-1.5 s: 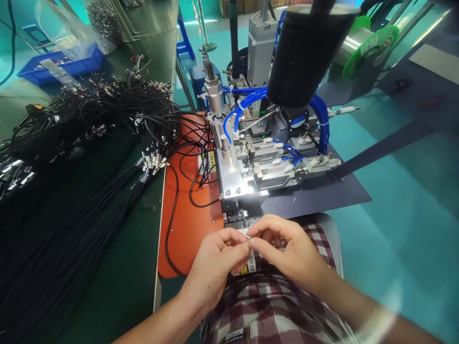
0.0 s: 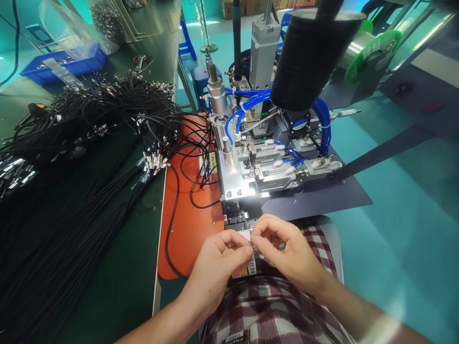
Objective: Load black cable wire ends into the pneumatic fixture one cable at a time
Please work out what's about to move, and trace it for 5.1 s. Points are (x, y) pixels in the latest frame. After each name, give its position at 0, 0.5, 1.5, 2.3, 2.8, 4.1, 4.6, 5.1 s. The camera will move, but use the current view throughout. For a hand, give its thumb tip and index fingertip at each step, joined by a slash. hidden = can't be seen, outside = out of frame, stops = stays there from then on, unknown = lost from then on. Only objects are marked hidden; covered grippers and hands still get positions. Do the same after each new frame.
left hand: (255, 251)/(248, 255) (254, 249)/(247, 252) (252, 245)/(247, 249) (255, 250)/(250, 251) (255, 245)/(250, 251) (257, 245)/(260, 236) (257, 248)/(262, 241) (254, 248)/(262, 249)

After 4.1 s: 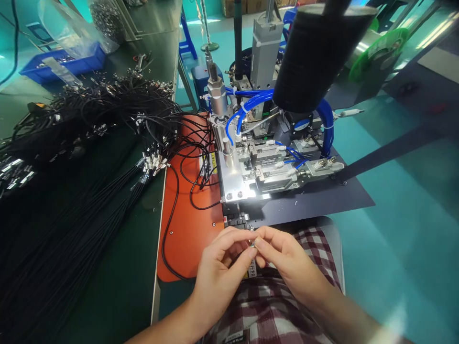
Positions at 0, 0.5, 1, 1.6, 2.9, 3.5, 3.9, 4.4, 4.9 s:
black cable with stripped wire ends: (166, 230) (168, 230) (168, 230) (168, 229) (166, 233) (161, 227) (165, 222) stops
left hand: (258, 249)/(260, 239) (257, 253)/(263, 245) (255, 252)/(262, 253) (253, 245)/(252, 243) (253, 244)/(250, 257) (250, 255)/(258, 263) (235, 225)/(247, 225) (232, 225)/(245, 218) (231, 228)/(245, 218)
right hand: (252, 237)/(258, 255) (255, 240)/(258, 259) (252, 242)/(259, 257) (255, 237)/(259, 251) (252, 240)/(252, 246) (253, 238)/(261, 251) (252, 213)/(258, 222) (248, 211)/(253, 219) (250, 212)/(254, 220)

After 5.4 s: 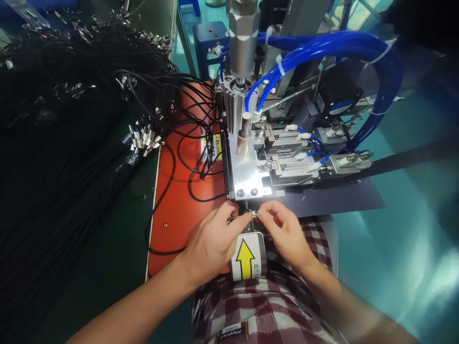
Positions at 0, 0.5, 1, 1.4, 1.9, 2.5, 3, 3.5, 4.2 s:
right hand: (259, 210)/(261, 219) (259, 210)/(261, 219) (258, 211)/(259, 219) (261, 212)/(258, 215) (260, 212)/(260, 220) (261, 208)/(260, 215) (262, 211)/(260, 218) (261, 210)/(261, 218) (254, 211)/(251, 214)

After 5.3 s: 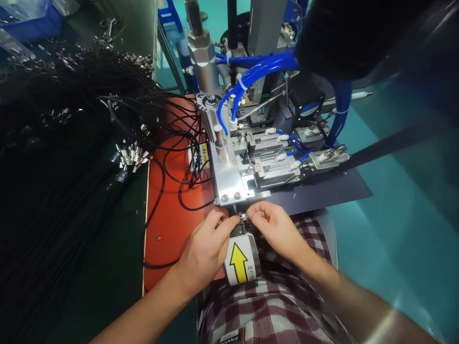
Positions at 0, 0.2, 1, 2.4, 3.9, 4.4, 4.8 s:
left hand: (227, 228)/(241, 221) (228, 228)/(240, 220) (228, 231)/(240, 220) (220, 237)/(235, 222) (227, 235)/(239, 221) stops

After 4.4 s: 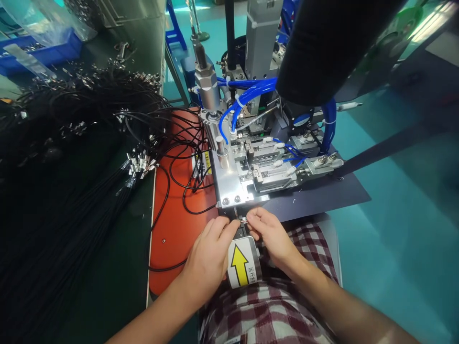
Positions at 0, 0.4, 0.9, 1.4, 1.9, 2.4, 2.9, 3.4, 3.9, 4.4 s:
left hand: (229, 237)/(239, 223) (229, 236)/(240, 224) (227, 238)/(242, 224) (225, 236)/(242, 224) (226, 235)/(241, 224) (227, 236)/(241, 223) (226, 234)/(239, 222) (208, 268)/(208, 237) (206, 258)/(207, 229) (205, 258)/(206, 230)
right hand: (247, 209)/(252, 223) (246, 211)/(251, 224) (245, 211)/(251, 224) (244, 212)/(250, 225) (246, 211)/(250, 223) (247, 210)/(251, 223) (247, 211)/(250, 224) (246, 212)/(250, 223) (247, 213)/(252, 225) (270, 215)/(269, 229)

